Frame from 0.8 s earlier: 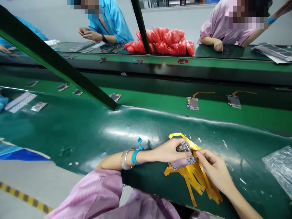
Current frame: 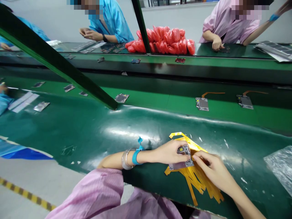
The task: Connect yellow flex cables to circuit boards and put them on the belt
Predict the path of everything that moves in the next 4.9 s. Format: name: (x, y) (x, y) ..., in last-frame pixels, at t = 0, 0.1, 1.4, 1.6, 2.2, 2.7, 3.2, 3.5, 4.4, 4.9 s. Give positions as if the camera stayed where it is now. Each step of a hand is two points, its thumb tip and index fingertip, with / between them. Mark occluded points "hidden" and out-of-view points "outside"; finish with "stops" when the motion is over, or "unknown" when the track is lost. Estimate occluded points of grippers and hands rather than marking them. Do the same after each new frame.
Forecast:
grey circuit board: (182, 157) (182, 157) (238, 115) stops
grey circuit board: (122, 98) (122, 98) (122, 98) (122, 98) (157, 97) (193, 152) (190, 152) (189, 153) (184, 154) (183, 155)
yellow flex cable: (201, 160) (201, 160) (245, 107) stops
yellow flex cable: hidden hidden hidden hidden (211, 145) (215, 153) (212, 150) (210, 154) (200, 152) (200, 151)
left hand: (191, 159)/(189, 156) (190, 159)/(190, 155) (164, 94)/(162, 88) (143, 97)/(146, 92) (157, 101)/(155, 95) (191, 154)/(193, 151) (191, 154)/(192, 150) (194, 155)/(193, 153) (195, 156)/(191, 153) (195, 157)/(189, 155)
right hand: (193, 156)/(194, 166) (193, 156)/(194, 165) (190, 153)/(188, 152) (191, 152)/(191, 157) (207, 146)/(206, 144) (205, 149)/(202, 153) (202, 151)/(201, 153) (198, 153)/(199, 154) (198, 155)/(199, 165) (196, 156)/(198, 166)

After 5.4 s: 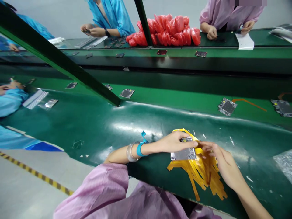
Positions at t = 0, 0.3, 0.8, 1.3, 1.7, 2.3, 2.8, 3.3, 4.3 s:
grey circuit board: (184, 151) (188, 129) (276, 102) stops
grey circuit board: (127, 94) (127, 94) (127, 94) (129, 95) (130, 95) (192, 155) (191, 152) (186, 154) (181, 152)
yellow flex cable: (206, 148) (212, 128) (198, 79) stops
yellow flex cable: hidden hidden hidden hidden (204, 147) (214, 157) (211, 155) (205, 153) (201, 154)
left hand: (198, 144)/(191, 148) (194, 124)/(191, 127) (160, 89)/(162, 85) unknown
right hand: (212, 145)/(201, 148) (216, 140)/(209, 136) (196, 150)/(194, 148) (201, 148)/(200, 147) (207, 146)/(206, 146) (202, 151)/(202, 151) (204, 154)/(203, 148) (203, 151)/(200, 156) (198, 154)/(195, 159)

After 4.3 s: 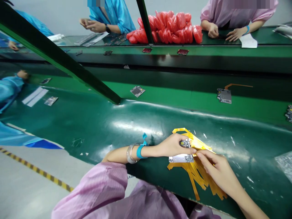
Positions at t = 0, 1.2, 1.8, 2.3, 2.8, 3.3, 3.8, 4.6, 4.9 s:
grey circuit board: (182, 152) (277, 97) stops
grey circuit board: (137, 91) (137, 91) (161, 87) (198, 146) (196, 153) (190, 153) (189, 153) (193, 114) (219, 89)
yellow flex cable: (203, 155) (288, 82) stops
yellow flex cable: hidden hidden (209, 150) (220, 144) (215, 157) (211, 153) (209, 156) (210, 108) (230, 76)
left hand: (197, 152)/(187, 151) (141, 97)/(150, 88) (161, 93)/(161, 88) (196, 145)/(192, 140) (197, 154)/(195, 149) (199, 150)/(195, 148) (198, 152)/(194, 150) (197, 103)/(191, 108) (163, 81)/(164, 79)
right hand: (199, 154)/(195, 158) (197, 144)/(195, 145) (202, 144)/(199, 146) (213, 142)/(211, 138) (204, 152)/(203, 151) (204, 149)/(202, 155) (201, 152)/(199, 158) (220, 138)/(216, 130) (201, 143)/(199, 139)

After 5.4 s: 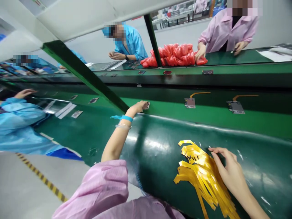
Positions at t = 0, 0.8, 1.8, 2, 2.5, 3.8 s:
grey circuit board: (146, 105) (208, 159) (199, 161) (197, 162) (195, 162) (202, 109)
yellow flex cable: hidden (233, 168) (218, 163) (216, 163) (213, 165) (215, 98)
left hand: (144, 111)/(147, 104) (201, 162)/(202, 160) unknown
right hand: (212, 155)/(212, 154) (211, 160)/(208, 162) (209, 161)/(211, 170) (207, 162)/(209, 172) (204, 167)/(210, 178) (214, 152)/(211, 151)

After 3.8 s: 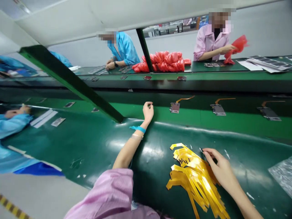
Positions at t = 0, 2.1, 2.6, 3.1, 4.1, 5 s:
right hand: (205, 153)/(202, 152) (146, 145)/(136, 150) (140, 155)/(134, 158) (215, 140)/(208, 142) (217, 147)/(215, 146) (221, 152)/(216, 152)

